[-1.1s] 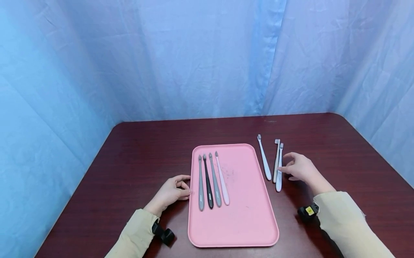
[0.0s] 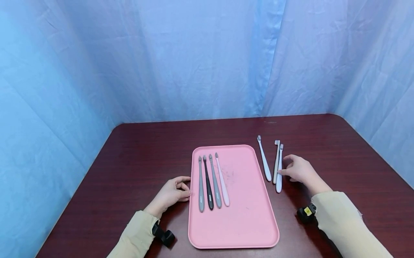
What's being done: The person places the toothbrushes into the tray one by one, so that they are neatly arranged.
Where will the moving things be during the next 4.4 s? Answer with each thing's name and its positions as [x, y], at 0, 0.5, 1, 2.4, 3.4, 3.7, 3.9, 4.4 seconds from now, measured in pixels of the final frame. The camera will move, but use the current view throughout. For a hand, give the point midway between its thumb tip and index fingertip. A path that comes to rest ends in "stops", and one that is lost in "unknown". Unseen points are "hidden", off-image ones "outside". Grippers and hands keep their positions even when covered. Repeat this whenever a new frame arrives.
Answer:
pale blue toothbrush: [280, 168] [284, 168] [288, 168] [290, 166] [287, 164] [285, 164] stops

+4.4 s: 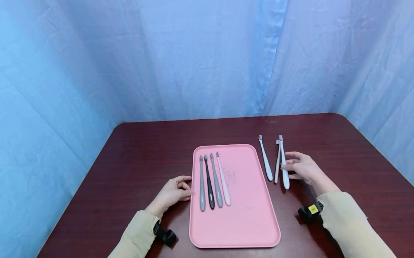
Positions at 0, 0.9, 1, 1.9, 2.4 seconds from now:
pale blue toothbrush: [284, 162] [276, 159] [275, 159] [263, 158] hidden
right hand: [284, 159] [276, 155] [276, 155] [264, 155] unknown

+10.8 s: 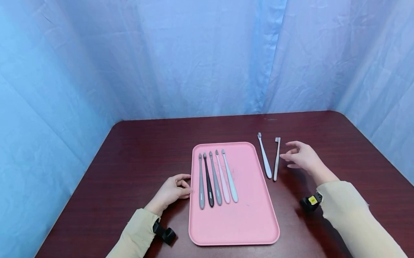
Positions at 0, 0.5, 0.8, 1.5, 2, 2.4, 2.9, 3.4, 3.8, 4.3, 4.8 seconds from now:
right hand: [284, 150] [283, 151] stops

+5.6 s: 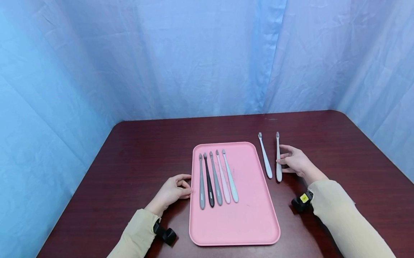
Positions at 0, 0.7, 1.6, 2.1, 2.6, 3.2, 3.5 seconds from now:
light gray toothbrush: [278, 157] [275, 155] [262, 154] [252, 154] [244, 157] [238, 163] hidden
right hand: [280, 152] [276, 150] [264, 148] [254, 149] [246, 152] [240, 159] unknown

